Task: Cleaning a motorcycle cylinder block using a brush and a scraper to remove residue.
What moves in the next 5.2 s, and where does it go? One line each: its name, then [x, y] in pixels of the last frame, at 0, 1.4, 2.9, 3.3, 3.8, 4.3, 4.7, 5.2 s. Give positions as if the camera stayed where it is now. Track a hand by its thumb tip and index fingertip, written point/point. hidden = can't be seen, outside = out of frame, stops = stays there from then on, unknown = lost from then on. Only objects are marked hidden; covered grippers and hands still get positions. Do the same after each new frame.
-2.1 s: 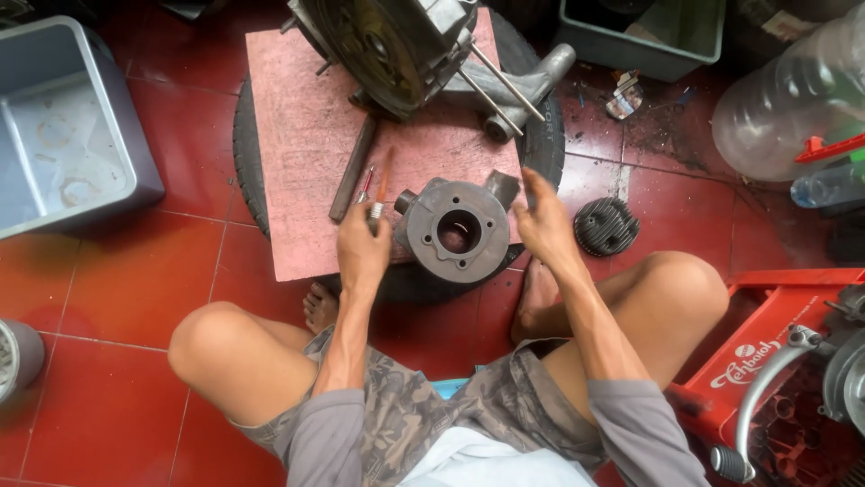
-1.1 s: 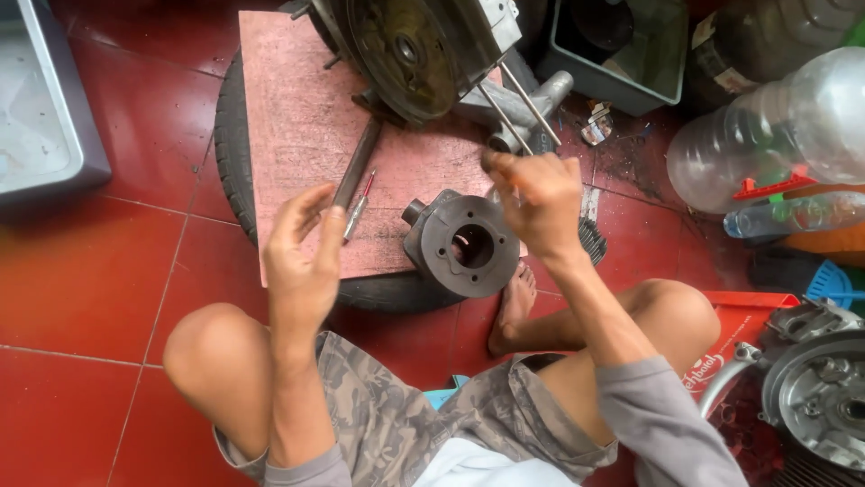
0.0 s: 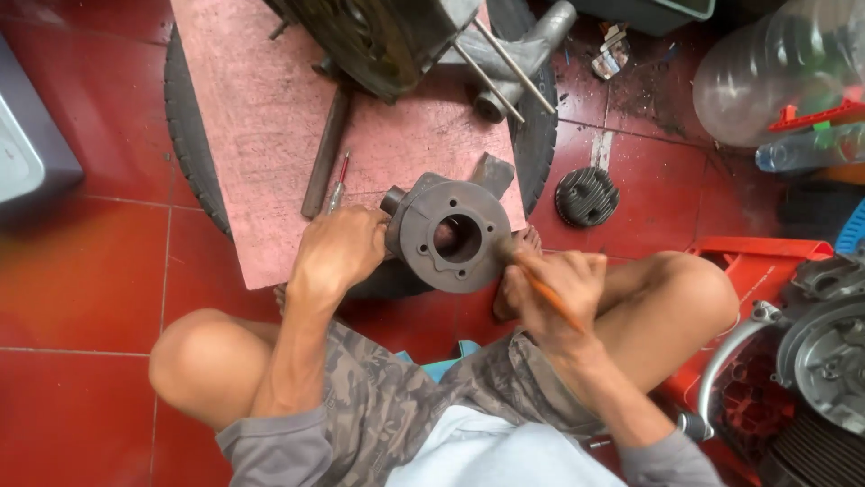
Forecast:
orange-handled paintbrush: [543, 289] [379, 246] [321, 198] [337, 198] stops
grey metal cylinder block: [453, 237] [459, 228] [459, 228] [459, 229] [455, 198] [454, 191] [468, 184] [466, 186]
left hand: [378, 228]/[379, 231] [356, 214]/[365, 216] [396, 176]/[400, 159] [407, 183]/[411, 182] [393, 212]/[388, 195] [439, 251]/[400, 219] [432, 230]/[410, 221] [405, 222]/[391, 209]
right hand: [509, 268]/[514, 254] [357, 281]/[380, 275] [519, 212]/[524, 214] [474, 256]/[494, 219] [464, 189]/[503, 164] [457, 162]/[459, 129] [521, 134]/[501, 128] [463, 296]/[457, 247]

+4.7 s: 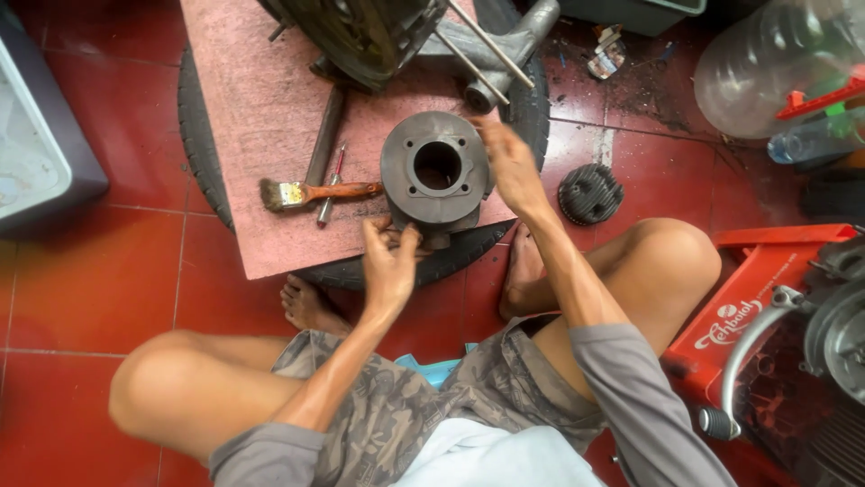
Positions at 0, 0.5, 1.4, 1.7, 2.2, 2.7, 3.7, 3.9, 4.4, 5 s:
dark flat rectangular scraper sheet: [484, 165] [484, 165] [498, 188] [522, 218] [495, 248] [516, 230] [476, 227] [479, 222] [464, 236] [470, 232]
left hand: [413, 226]/[392, 221] [387, 220]/[373, 210] [414, 200]/[408, 171] [441, 223]/[440, 196] [471, 247]/[468, 224] [442, 223]/[451, 210] [427, 195]/[428, 168] [429, 198]/[429, 171] [433, 200]/[431, 175] [436, 203]/[434, 179]
right hand: [487, 124]/[472, 122] [449, 290]/[438, 241] [477, 204]/[505, 162] [517, 219]/[528, 205] [481, 287]/[499, 261] [502, 252]/[498, 238] [471, 242]/[469, 229] [476, 233]/[473, 223] [459, 249]/[451, 243] [464, 242]/[460, 240]

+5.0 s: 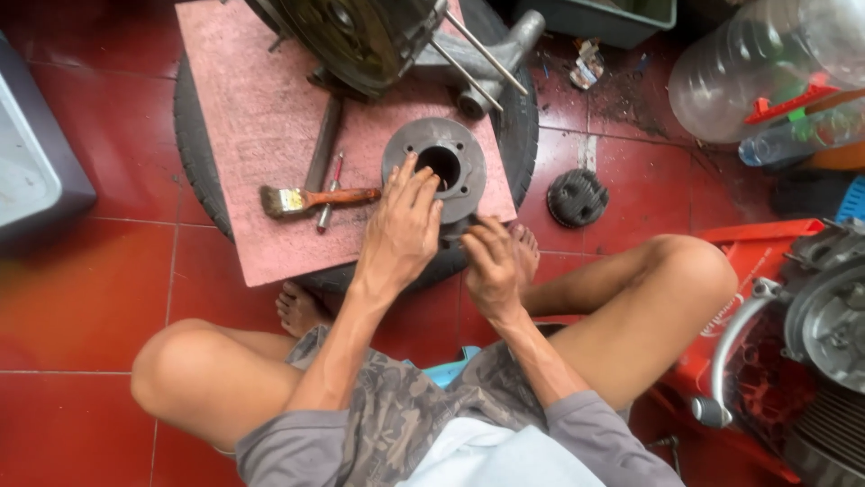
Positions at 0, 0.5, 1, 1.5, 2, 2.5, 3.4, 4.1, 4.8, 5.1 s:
left hand: [439, 199]/[436, 176] [416, 181]/[430, 167] [409, 176]/[425, 166] [418, 180]/[429, 171] [425, 182]/[431, 173] [429, 184]/[432, 173] [434, 187]/[436, 178] [430, 186]/[432, 175] [387, 165]/[412, 166] [419, 199]/[425, 180]
right hand: [465, 239]/[461, 236] [463, 236]/[456, 232] [484, 224]/[483, 220] [476, 230]/[469, 227] [481, 236]/[463, 228] [482, 223]/[472, 222] [467, 245]/[454, 240] [478, 242]/[462, 233] [498, 240]/[482, 236] [500, 201]/[492, 210]

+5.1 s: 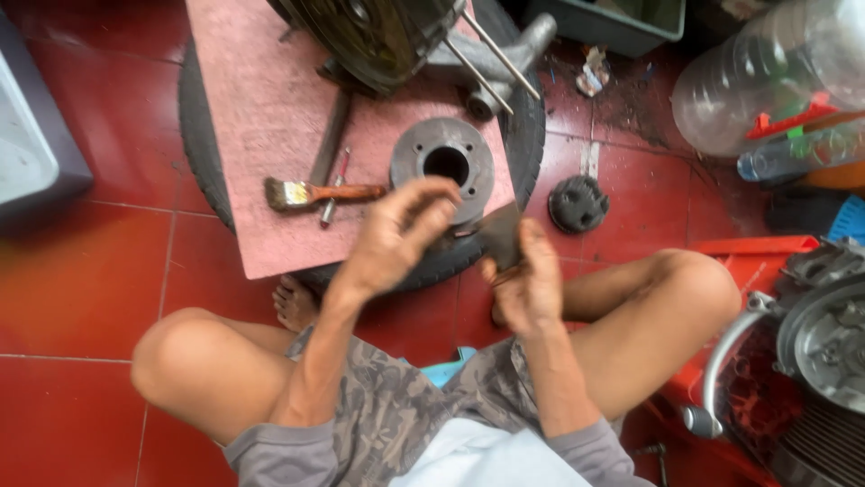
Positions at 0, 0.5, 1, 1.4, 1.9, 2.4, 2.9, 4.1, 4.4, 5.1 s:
orange-handled paintbrush: [326, 193] [326, 193] [326, 193] [326, 193] [340, 194] [419, 299] [513, 265] [469, 300] [474, 294] [520, 263]
dark flat rectangular scraper sheet: [501, 237] [292, 164] [281, 160] [331, 156] [242, 139] [260, 155] [403, 164] [399, 160] [411, 168] [477, 195]
left hand: [453, 210]/[459, 191] [248, 168]/[257, 164] [237, 180]/[255, 165] [294, 179]/[307, 156] [226, 156]/[231, 143] [244, 165]/[240, 161] [385, 172]/[386, 158] [386, 173]/[383, 159] [397, 182]/[395, 165] [464, 202]/[467, 190]
right hand: [528, 217]/[519, 225] [365, 242]/[386, 212] [333, 205]/[336, 179] [333, 184]/[360, 132] [354, 223]/[353, 181] [424, 307]/[419, 299] [519, 265]/[515, 259] [471, 319]/[475, 308] [475, 311]/[475, 301] [555, 271]/[536, 252]

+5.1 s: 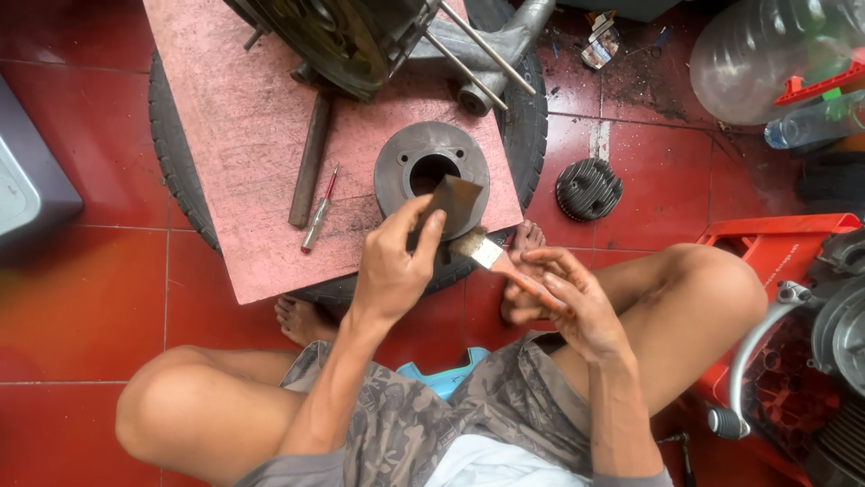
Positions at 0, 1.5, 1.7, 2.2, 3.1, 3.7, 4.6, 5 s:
orange-handled paintbrush: [511, 271] [541, 260] [534, 245] [534, 278] [499, 293] [534, 261] [486, 313] [497, 312]
dark flat rectangular scraper sheet: [453, 207] [436, 189] [437, 189] [437, 193] [435, 193] [436, 197] [453, 200] [428, 198]
left hand: [438, 216]/[441, 202] [422, 198]/[420, 187] [422, 196]/[418, 183] [418, 195]/[417, 186] [419, 202]/[418, 192] [421, 202]/[420, 194] [440, 207]/[432, 195] [400, 198]/[398, 192]
right hand: [550, 276]/[530, 255] [518, 242]/[504, 238] [516, 223]/[506, 209] [535, 243]/[522, 235] [494, 261]/[481, 259] [509, 239]/[497, 234] [457, 293]/[445, 291] [466, 297]/[455, 286]

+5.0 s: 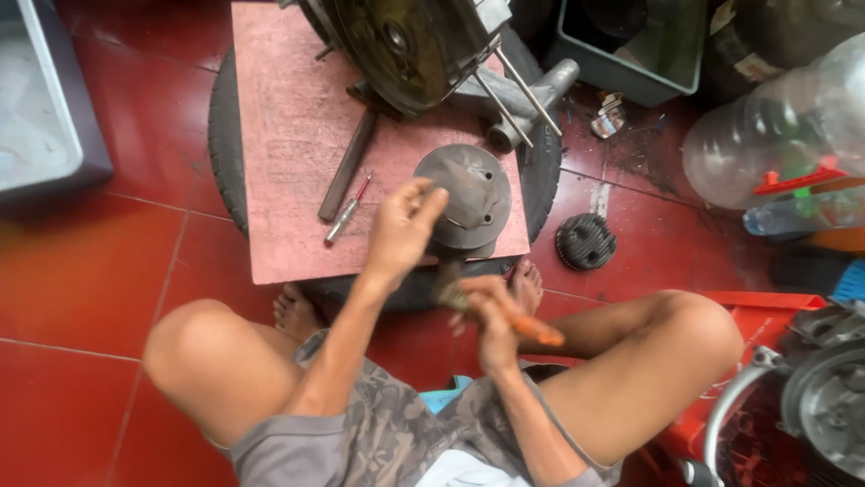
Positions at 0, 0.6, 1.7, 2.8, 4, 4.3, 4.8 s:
orange-handled paintbrush: [497, 314] [519, 242] [501, 202] [490, 228] [522, 216] stops
grey metal cylinder block: [461, 199] [461, 199] [473, 192] [478, 186] stops
dark flat rectangular scraper sheet: [459, 193] [396, 196] [429, 255] [440, 252] [417, 232] [422, 234] [416, 212]
left hand: [436, 187]/[433, 184] [403, 200]/[390, 178] [437, 246]/[437, 252] [453, 247]/[452, 259] [430, 224]/[433, 236] [434, 231]/[435, 240] [428, 211]/[428, 220]
right hand: [472, 294]/[463, 283] [478, 232]/[471, 202] [479, 199]/[488, 165] [473, 252]/[495, 188] [487, 239]/[503, 198] [492, 230]/[504, 198] [494, 225]/[504, 196]

